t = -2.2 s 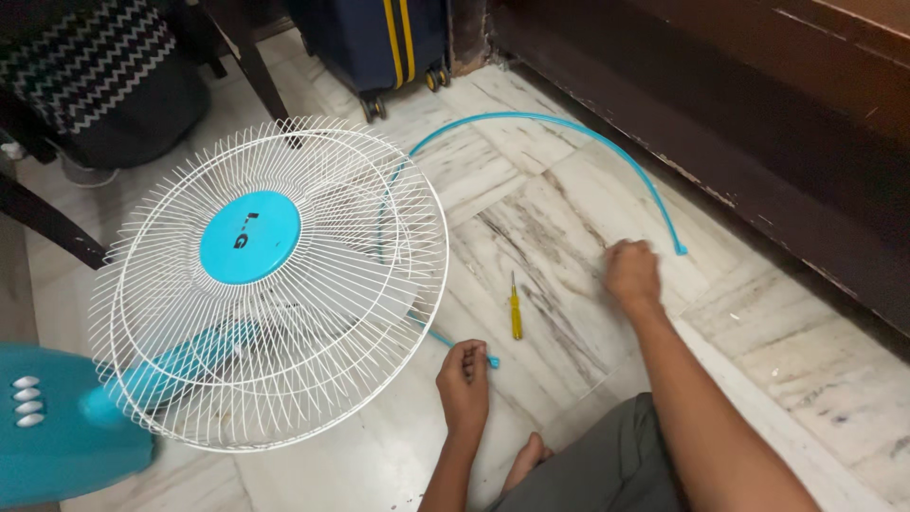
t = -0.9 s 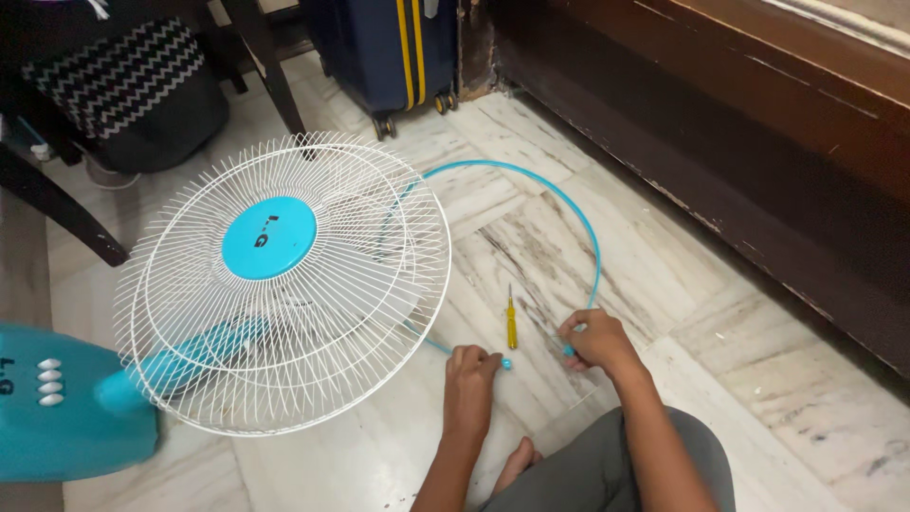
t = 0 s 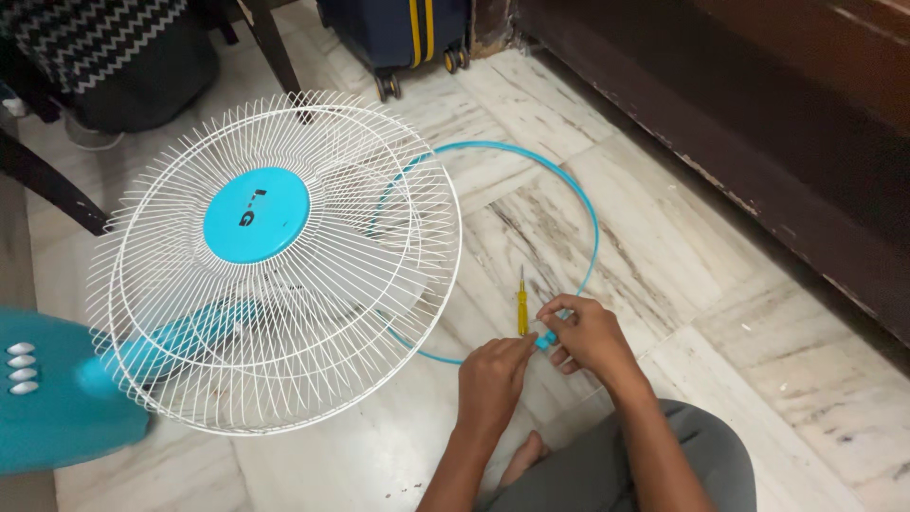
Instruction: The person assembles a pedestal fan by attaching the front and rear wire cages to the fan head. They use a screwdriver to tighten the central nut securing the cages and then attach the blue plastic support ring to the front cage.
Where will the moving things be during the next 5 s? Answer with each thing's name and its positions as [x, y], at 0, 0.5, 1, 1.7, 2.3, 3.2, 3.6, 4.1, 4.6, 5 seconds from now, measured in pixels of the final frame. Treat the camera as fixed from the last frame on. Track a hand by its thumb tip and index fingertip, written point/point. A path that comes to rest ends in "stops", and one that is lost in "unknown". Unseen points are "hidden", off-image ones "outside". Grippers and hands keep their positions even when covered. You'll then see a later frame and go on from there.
blue plastic ring: [458, 145] [458, 143] [463, 143] [467, 135] [510, 24] [601, 61] [556, 95] [572, 119] [577, 131] [575, 128]
left hand: [528, 353]/[532, 337] [530, 348]/[533, 330] [530, 348]/[533, 329] [524, 341]/[523, 350] [573, 337]/[585, 338] [678, 289]/[693, 294] [558, 268]/[568, 261] [566, 274]/[582, 273] [532, 302]/[539, 275] [527, 298]/[546, 285]
right hand: [547, 319]/[542, 320] [547, 319]/[543, 319] [544, 319]/[540, 321] [589, 285]/[585, 285] [710, 248]/[698, 252] [696, 263]/[701, 264] [577, 238]/[576, 232] [547, 265]/[548, 255] [533, 287]/[531, 275] [532, 293]/[529, 287]

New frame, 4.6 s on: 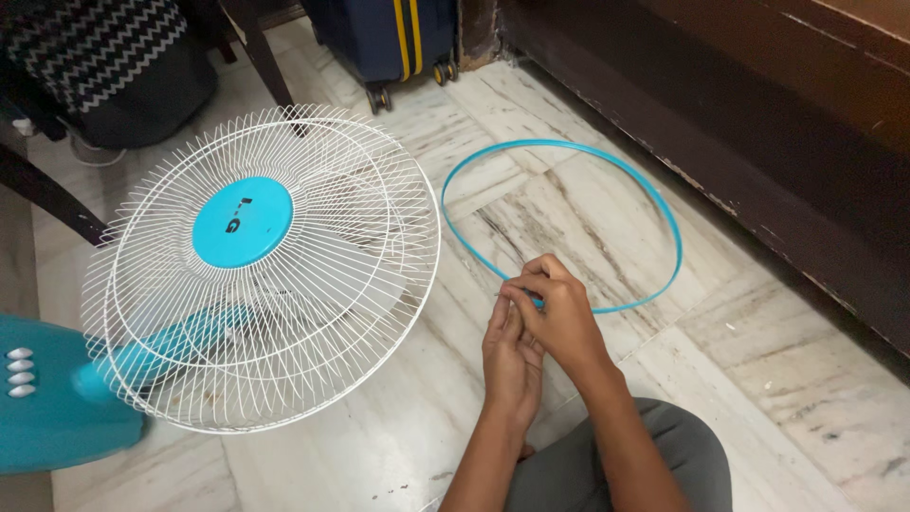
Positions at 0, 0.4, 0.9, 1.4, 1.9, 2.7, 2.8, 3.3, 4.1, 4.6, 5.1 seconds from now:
blue plastic ring: [547, 142] [545, 139] [537, 123] [541, 135] [540, 136] [527, 136] [521, 141] [508, 126] [510, 124] [521, 127] [525, 130]
left hand: [511, 308]/[518, 281] [507, 305]/[526, 292] [512, 296]/[533, 292] [504, 304]/[521, 295] [496, 289]/[512, 295] [525, 295]/[529, 297] [527, 297]/[527, 301] [537, 314]/[540, 294] [540, 304]/[535, 286] [544, 278]/[537, 259] [542, 274]/[538, 259]
right hand: [509, 293]/[508, 281] [509, 299]/[507, 293] [516, 285]/[515, 282] [519, 281]/[518, 279] [514, 289]/[511, 287] [556, 247]/[552, 254] [556, 246]/[554, 252] [566, 246]/[562, 252] [574, 256]/[576, 257] [576, 282]/[572, 275] [573, 282]/[571, 273]

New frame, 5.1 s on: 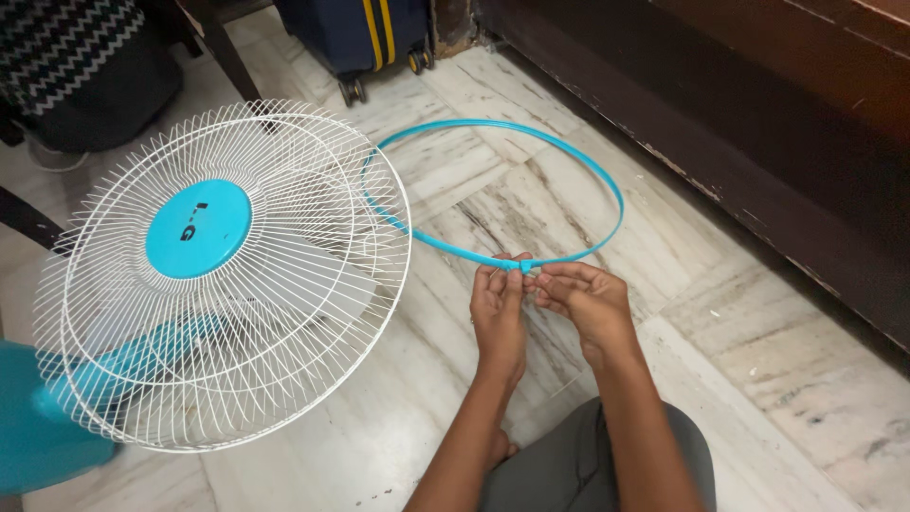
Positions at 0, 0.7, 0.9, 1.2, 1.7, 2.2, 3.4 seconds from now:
left hand: [516, 272]/[512, 256] [516, 270]/[513, 256] [514, 273]/[513, 260] [512, 272]/[510, 257] [517, 266]/[513, 252] [520, 280]/[517, 265] [465, 322]/[479, 314]
right hand: [548, 279]/[546, 269] [537, 271]/[537, 263] [530, 275]/[530, 274] [536, 279]/[533, 270] [532, 275]/[527, 267] [526, 267]/[521, 272] [533, 269]/[536, 272]

